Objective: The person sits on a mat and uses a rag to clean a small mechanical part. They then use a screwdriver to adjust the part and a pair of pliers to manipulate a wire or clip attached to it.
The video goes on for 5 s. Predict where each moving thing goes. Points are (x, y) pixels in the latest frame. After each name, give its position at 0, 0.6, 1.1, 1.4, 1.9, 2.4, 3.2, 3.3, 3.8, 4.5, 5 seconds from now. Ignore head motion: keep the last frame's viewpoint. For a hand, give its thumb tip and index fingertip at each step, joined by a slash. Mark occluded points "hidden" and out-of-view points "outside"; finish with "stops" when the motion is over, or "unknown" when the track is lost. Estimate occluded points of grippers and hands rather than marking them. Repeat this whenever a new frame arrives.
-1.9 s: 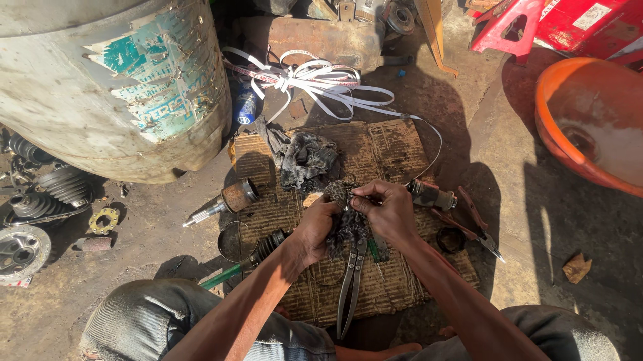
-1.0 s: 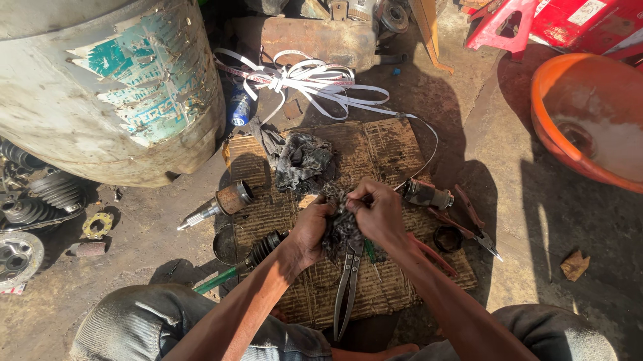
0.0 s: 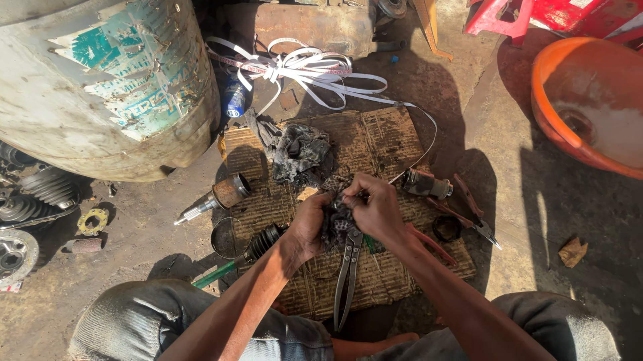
left hand: (332, 197)/(345, 201) (328, 194)/(342, 200) (327, 197)/(342, 201) (327, 198)/(340, 203) (330, 198)/(340, 204) (329, 199)/(341, 206) (320, 196)/(335, 196) (325, 200)/(328, 195) (329, 206)/(332, 197) stops
right hand: (347, 195)/(355, 199) (346, 206)/(347, 208) (345, 210)/(342, 212) (343, 205)/(343, 207) (340, 208)/(340, 210) (342, 207)/(344, 211) (340, 217)/(337, 186) (335, 215)/(335, 195) (340, 200)/(345, 200) stops

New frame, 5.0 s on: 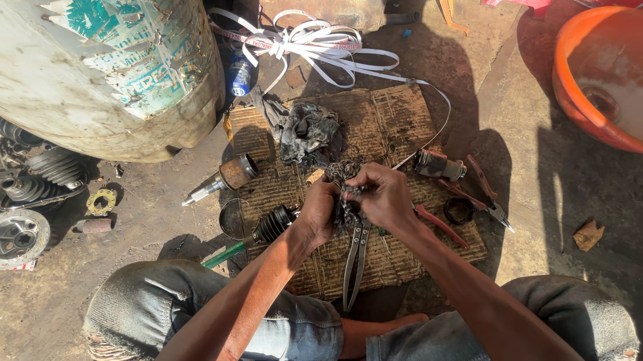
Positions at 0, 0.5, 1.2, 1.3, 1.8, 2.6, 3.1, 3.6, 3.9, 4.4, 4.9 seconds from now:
dark greasy patterned rag: (345, 197) (348, 199) (343, 199) (346, 198) (355, 168) (351, 179) (354, 180) (366, 170) (360, 169) (350, 187) (348, 175)
small metal tripod joint bearing: hidden (345, 186) (342, 186) (341, 184) (340, 175) hidden hidden (348, 179) (333, 180) (338, 191) (334, 185)
left hand: (342, 191)/(348, 178) (333, 188)/(351, 185) (333, 185)/(347, 185) (335, 187)/(346, 184) (330, 172)/(326, 168) (347, 187)/(339, 182) (349, 188)/(344, 182) (334, 178)/(334, 170) (325, 169)/(334, 168) (346, 177)/(354, 178) (332, 169)/(334, 170)
right hand: (352, 187)/(358, 188) (363, 177)/(365, 180) (346, 191)/(345, 181) (347, 185)/(351, 178) (386, 161)/(384, 151) (368, 175)/(365, 168) (371, 171)/(371, 169) (396, 158)/(392, 146) (390, 162)/(386, 143) (354, 182)/(353, 173) (374, 174)/(361, 167)

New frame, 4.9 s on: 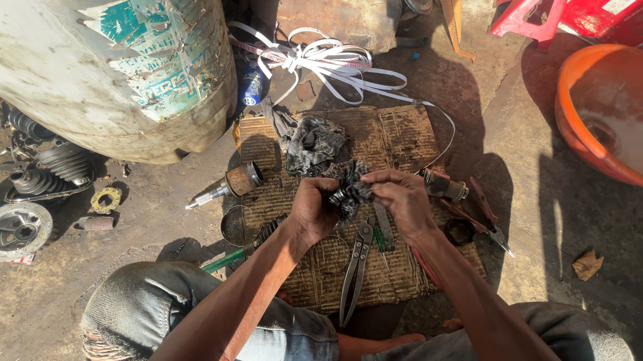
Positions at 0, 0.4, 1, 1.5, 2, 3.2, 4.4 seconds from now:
dark greasy patterned rag: (353, 188) (354, 198) (354, 200) (351, 201) (350, 203) (348, 199) (346, 199)
left hand: (337, 181)/(339, 182) (345, 187)/(350, 186) (348, 188)/(350, 183) (347, 187)/(354, 186) (344, 185)/(354, 188) (331, 173)/(345, 188) (334, 171)/(331, 179)
right hand: (378, 188)/(366, 181) (358, 190)/(357, 180) (353, 193)/(358, 191) (354, 199)/(357, 199) (350, 198)/(350, 197) (344, 205)/(350, 203) (343, 202)/(345, 189)

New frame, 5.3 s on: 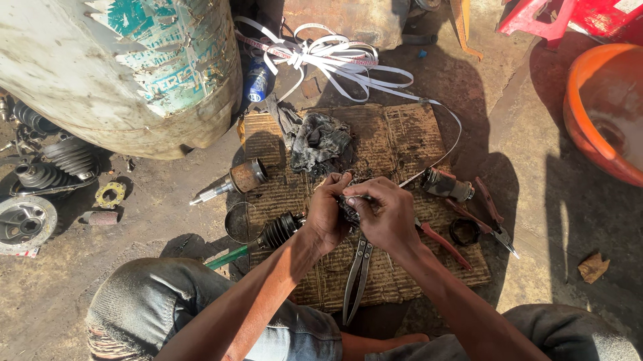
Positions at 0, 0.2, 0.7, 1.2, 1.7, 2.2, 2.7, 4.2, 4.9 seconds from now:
dark greasy patterned rag: (352, 208) (359, 205) (351, 201) (350, 210) (357, 218) (351, 218) (344, 220) (353, 219) (348, 212)
left hand: (346, 174)/(347, 186) (348, 172)/(349, 183) (339, 165)/(359, 185) (329, 169)/(354, 186) (334, 168)/(354, 195) (339, 172)/(345, 194) (329, 169)/(340, 187) (325, 165)/(343, 191) (311, 156)/(343, 182)
right hand: (354, 199)/(347, 195) (381, 204)/(363, 199) (356, 203)/(351, 196) (350, 207)/(348, 200) (356, 206)/(354, 199) (371, 210)/(354, 208) (358, 208)/(350, 209) (355, 202)/(358, 197) (355, 205)/(352, 202)

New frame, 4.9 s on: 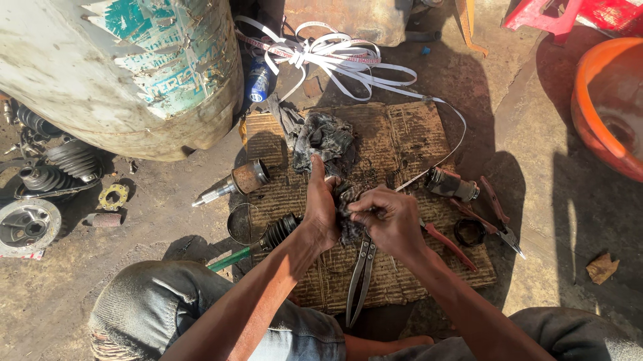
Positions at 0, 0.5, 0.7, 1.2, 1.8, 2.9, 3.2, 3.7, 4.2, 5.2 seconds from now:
dark greasy patterned rag: (350, 214) (354, 214) (348, 212) (355, 213) (351, 212) (347, 201) (361, 203) (351, 198) (348, 199) (343, 194)
small metal tripod joint bearing: hidden hidden hidden hidden hidden hidden (349, 196) (357, 200) (367, 191) (337, 183)
left hand: (312, 158)/(345, 183) (323, 156)/(353, 187) (317, 161)/(340, 181) (321, 160)/(340, 181) (322, 158)/(341, 176) (322, 159)/(344, 181) (320, 155)/(350, 174) (333, 153)/(347, 173) (337, 163)/(358, 168) (330, 170)/(347, 167)
right hand: (357, 207)/(354, 204) (356, 201)/(358, 200) (352, 212)/(359, 211) (356, 195)/(363, 197) (347, 203)/(352, 201) (347, 204)/(353, 205) (389, 178)/(389, 177) (359, 208)/(362, 187) (359, 206)/(368, 183) (365, 205)/(380, 164)

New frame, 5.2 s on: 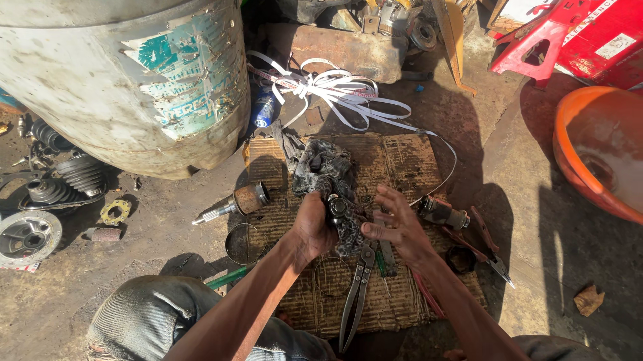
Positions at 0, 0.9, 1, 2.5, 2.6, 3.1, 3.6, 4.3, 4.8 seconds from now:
dark greasy patterned rag: (343, 217) (348, 215) (356, 219) (352, 228) (351, 232) (346, 233) (345, 234) (348, 226) (350, 230)
small metal tripod joint bearing: (338, 206) (339, 207) (338, 202) (345, 226) (343, 228) hidden hidden (346, 213) (348, 216)
left hand: (332, 193)/(348, 191) (332, 188)/(361, 195) (332, 186)/(357, 189) (347, 221)/(358, 211) (344, 217)/(358, 211) (344, 224)/(351, 212) (343, 226)/(351, 211) (342, 207)/(357, 205) (341, 219)/(352, 209)
right hand: (363, 228)/(378, 190) (382, 209)/(378, 206) (388, 208)/(384, 202) (366, 220)/(365, 220) (363, 228)/(361, 231) (364, 231)/(363, 232) (369, 231)/(366, 231) (373, 217)/(367, 207) (364, 214)/(359, 209)

